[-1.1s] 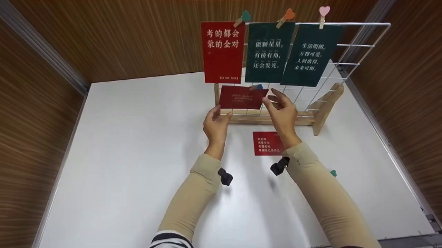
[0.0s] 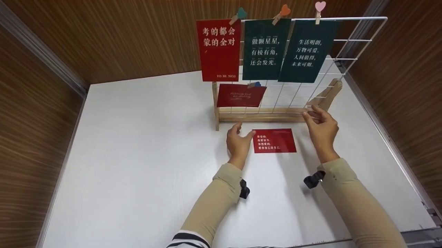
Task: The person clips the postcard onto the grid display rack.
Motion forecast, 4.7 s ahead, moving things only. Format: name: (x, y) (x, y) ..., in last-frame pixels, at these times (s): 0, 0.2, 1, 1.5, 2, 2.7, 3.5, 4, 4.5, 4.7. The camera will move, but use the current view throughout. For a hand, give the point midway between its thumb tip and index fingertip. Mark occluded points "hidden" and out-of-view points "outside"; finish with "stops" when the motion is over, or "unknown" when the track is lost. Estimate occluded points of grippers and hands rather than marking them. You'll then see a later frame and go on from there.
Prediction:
wooden clothespin with green heart: (331, 169) (331, 169) (331, 169) (331, 169) (329, 169) (321, 159) (316, 154) (315, 150) (317, 144) (319, 139)
left hand: (251, 125) (255, 130) (260, 139) (260, 141) (260, 141) (254, 141) (253, 142) (255, 140) (258, 138) (260, 136)
right hand: (311, 107) (319, 112) (339, 136) (334, 154) (332, 161) (326, 153) (322, 149) (319, 147) (320, 142) (322, 137)

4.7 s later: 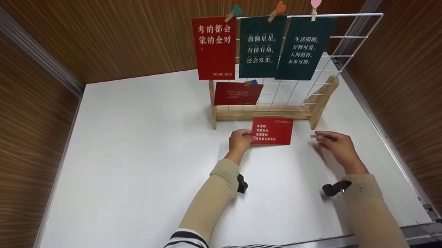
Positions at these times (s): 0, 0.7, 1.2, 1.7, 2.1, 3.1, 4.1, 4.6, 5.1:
red postcard with four lines of white Chinese text: (271, 131) (278, 119) (283, 110) (286, 103) (289, 98) (293, 95) stops
wooden clothespin with green heart: (316, 136) (316, 122) (316, 113) (318, 102) (317, 94) (306, 82) stops
left hand: (257, 134) (262, 123) (266, 114) (268, 106) (270, 101) (275, 98) stops
right hand: (319, 134) (321, 120) (322, 110) (324, 100) (324, 92) (316, 77) stops

